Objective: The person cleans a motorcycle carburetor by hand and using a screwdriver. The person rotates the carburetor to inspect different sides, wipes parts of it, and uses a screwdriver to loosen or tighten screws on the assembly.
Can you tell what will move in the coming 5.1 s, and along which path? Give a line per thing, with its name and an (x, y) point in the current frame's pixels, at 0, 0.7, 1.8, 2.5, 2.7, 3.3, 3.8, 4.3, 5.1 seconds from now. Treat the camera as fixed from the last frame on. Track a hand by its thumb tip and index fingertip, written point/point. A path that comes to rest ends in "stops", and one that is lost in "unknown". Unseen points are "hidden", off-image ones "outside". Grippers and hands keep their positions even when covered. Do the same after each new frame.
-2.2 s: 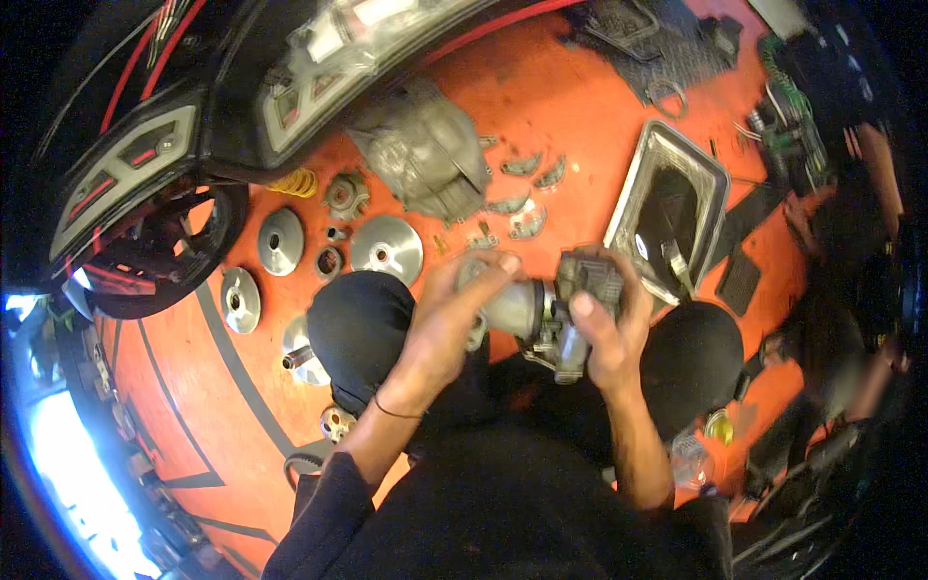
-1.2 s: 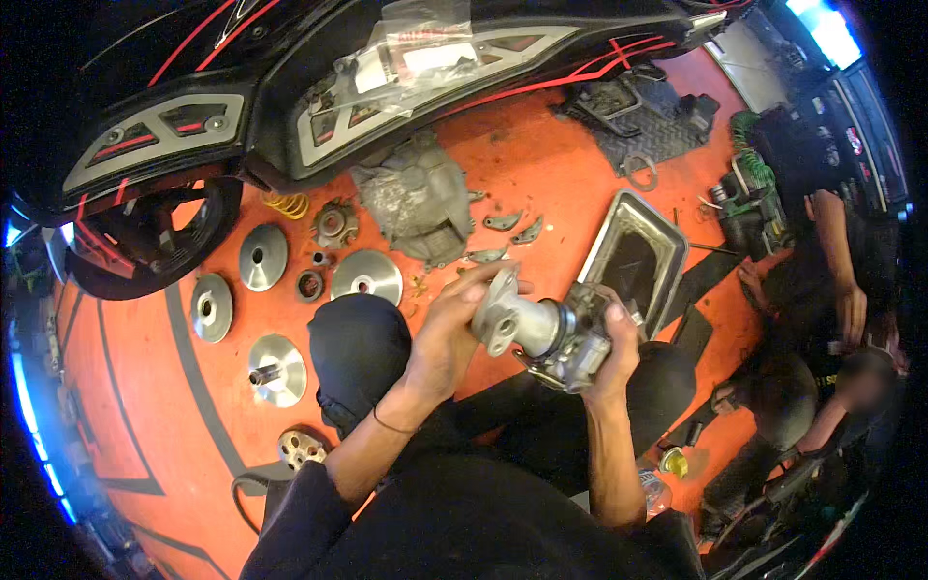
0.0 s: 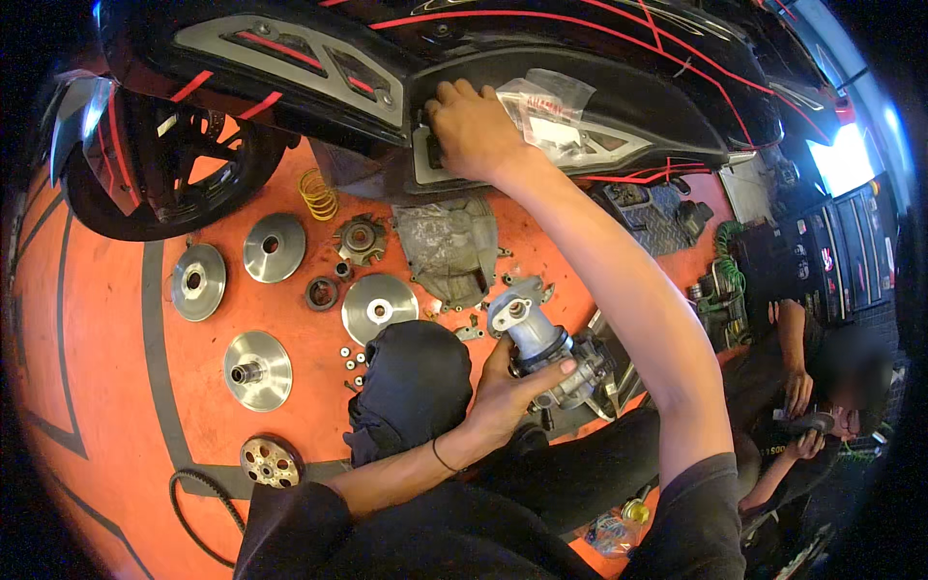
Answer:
grey metal carburetor with intake flange: (548, 355) (556, 362) (576, 383) (563, 361) (553, 358) (553, 357) (550, 349) (560, 363) (556, 366)
long L-shaped metal key wrench: (534, 171) (671, 248) (687, 341) (664, 375) (650, 368) (635, 361) (627, 386) (608, 409) (633, 417)
left hand: (568, 362)/(546, 334) (571, 390)/(550, 341) (568, 367)/(572, 347) (569, 353)/(562, 343) (571, 351)/(557, 342) (576, 358)/(554, 343) (578, 366)/(551, 330) (582, 390)/(559, 339) (579, 402)/(552, 340)
right hand: (445, 139)/(438, 118) (732, 208)/(723, 175) (744, 352)/(750, 324) (700, 401)/(719, 381) (676, 382)/(685, 370) (652, 372)/(658, 356) (635, 421)/(648, 394) (596, 494)/(597, 487) (660, 490)/(674, 449)

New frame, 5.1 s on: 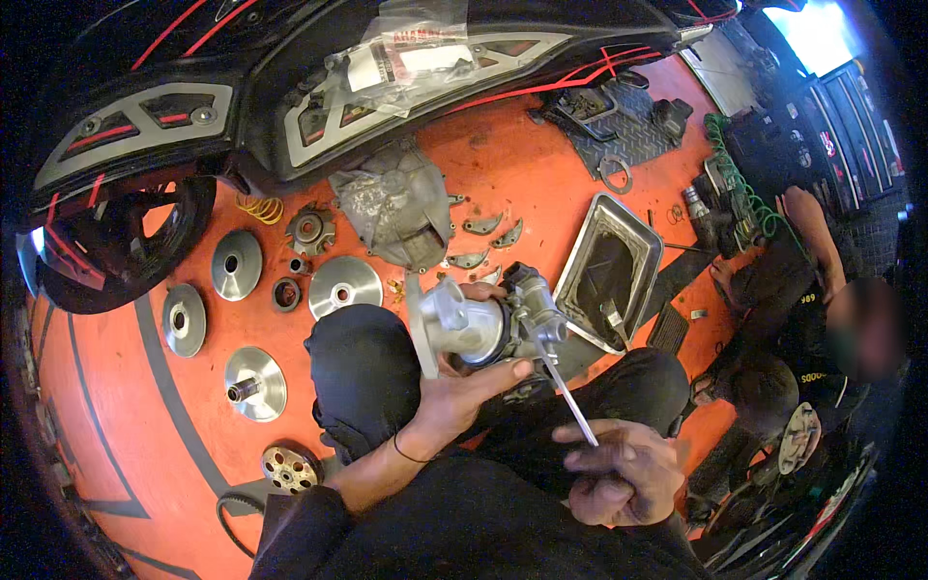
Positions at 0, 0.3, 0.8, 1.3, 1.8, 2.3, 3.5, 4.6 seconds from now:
grey metal carburetor with intake flange: (490, 325) (480, 336) (480, 334) (479, 334) (479, 339) (474, 339) (473, 323) (504, 331)
long L-shaped metal key wrench: (567, 396) (565, 391) (568, 387) (571, 381) (561, 367) (567, 375) (563, 382) (601, 354)
left hand: (528, 365)/(482, 294) (517, 350)/(470, 306) (517, 343)/(467, 308) (517, 341)/(472, 309) (519, 349)/(476, 325) (520, 353)/(469, 328) (501, 333)/(457, 300) (538, 360)/(515, 315)
right hand: (619, 493)/(628, 444) (633, 428)/(586, 432) (619, 429)/(577, 469) (632, 410)/(589, 452) (607, 410)/(572, 446) (618, 398)/(592, 434) (617, 407)/(589, 412) (671, 402)/(658, 381)

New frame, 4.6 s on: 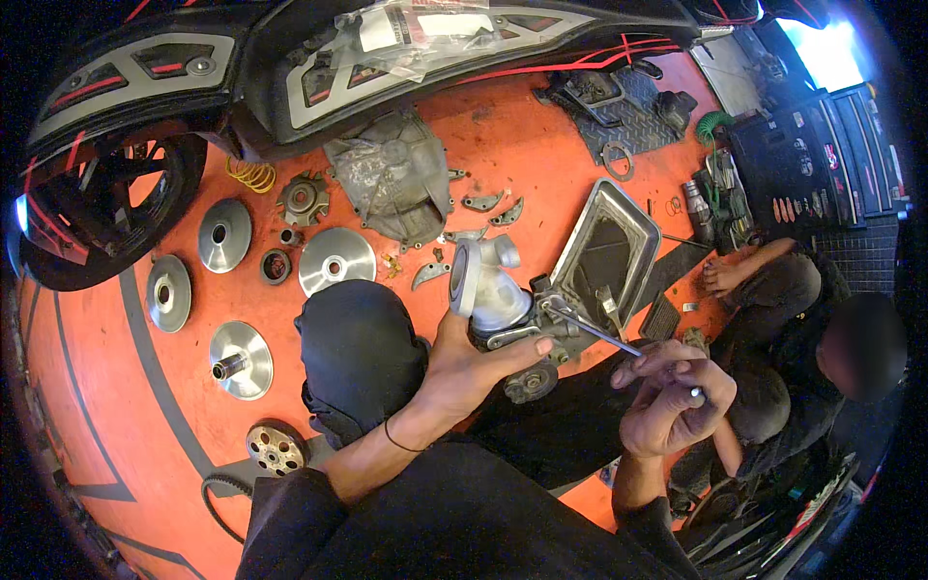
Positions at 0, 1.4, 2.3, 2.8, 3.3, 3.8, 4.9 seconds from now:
grey metal carburetor with intake flange: (510, 313) (480, 306) (489, 308) (489, 321) (477, 317) (489, 307) (481, 302)
long L-shaped metal key wrench: (618, 342) (579, 353) (582, 351) (575, 369) (570, 347) (587, 351) (583, 355)
left hand: (547, 345)/(521, 296) (532, 340)/(477, 281) (531, 339)/(481, 282) (537, 347)/(490, 291) (524, 339)/(473, 283) (526, 326)/(493, 277) (528, 338)/(480, 280)
right hand: (687, 395)/(673, 373) (615, 396)/(636, 371) (628, 384)/(618, 404) (595, 414)/(609, 393) (639, 385)/(605, 445) (592, 401)/(584, 381) (641, 367)/(624, 428)

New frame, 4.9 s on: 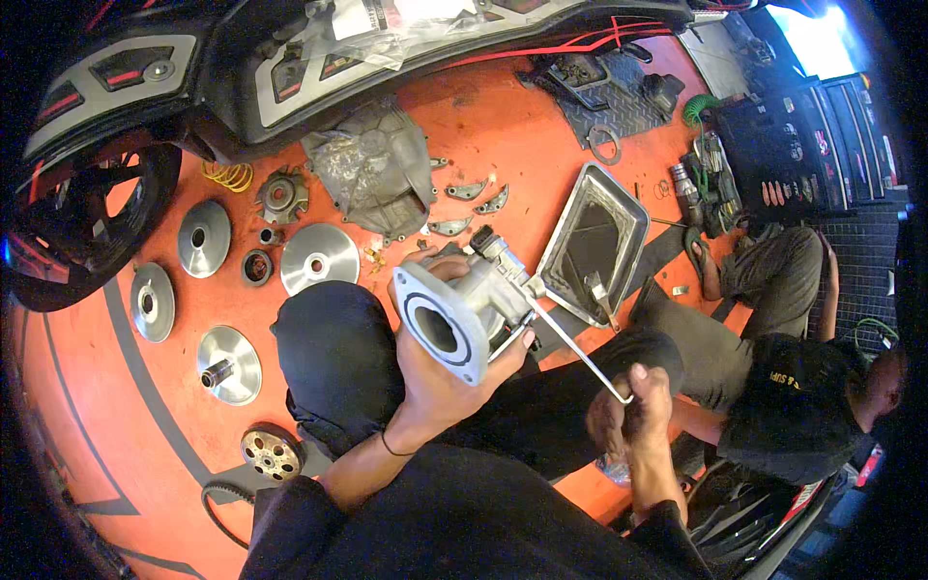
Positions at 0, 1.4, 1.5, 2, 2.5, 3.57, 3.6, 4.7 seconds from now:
grey metal carburetor with intake flange: (471, 302) (455, 277) (458, 284) (513, 341) (521, 325) (493, 308) (492, 311) (518, 366)
long L-shaped metal key wrench: (579, 351) (552, 306) (562, 318) (577, 380) (597, 370) (614, 357) (615, 356) (617, 325)
left hand: (521, 337)/(469, 278) (502, 303)/(462, 267) (507, 312)/(471, 268) (546, 355)/(531, 308) (552, 338)/(541, 297) (534, 328)/(502, 272) (534, 329)/(503, 272) (529, 337)/(550, 341)
right hand: (639, 363)/(622, 425) (608, 335)/(577, 328) (618, 355)/(599, 325) (606, 495)/(581, 457) (638, 438)/(608, 415) (670, 406)/(632, 353) (668, 404)/(632, 353) (597, 385)/(569, 370)

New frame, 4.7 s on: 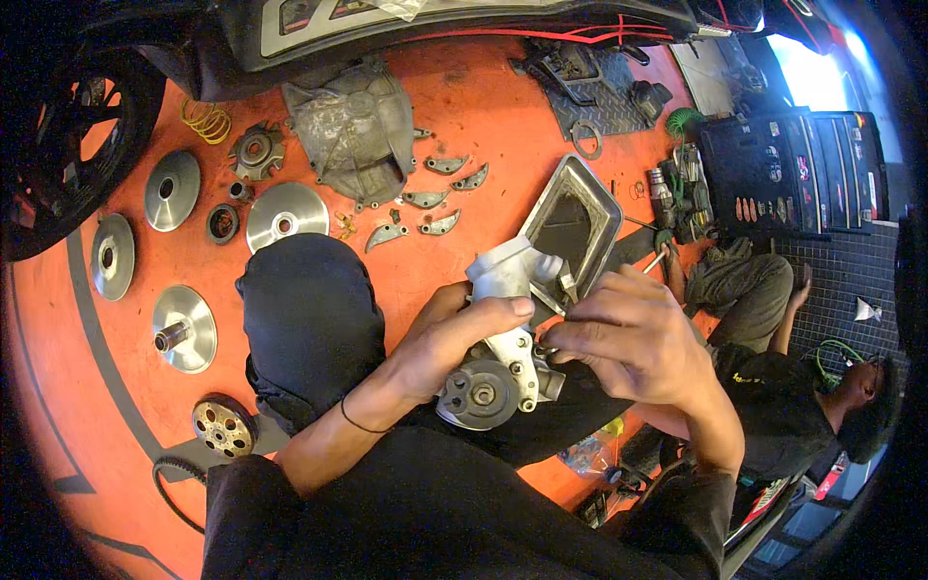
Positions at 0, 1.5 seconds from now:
grey metal carburetor with intake flange: (503, 333) (484, 308)
long L-shaped metal key wrench: (609, 297) (552, 329)
left hand: (519, 300)/(536, 311) (520, 294)/(513, 306)
right hand: (584, 360)/(558, 340) (552, 330)/(568, 342)

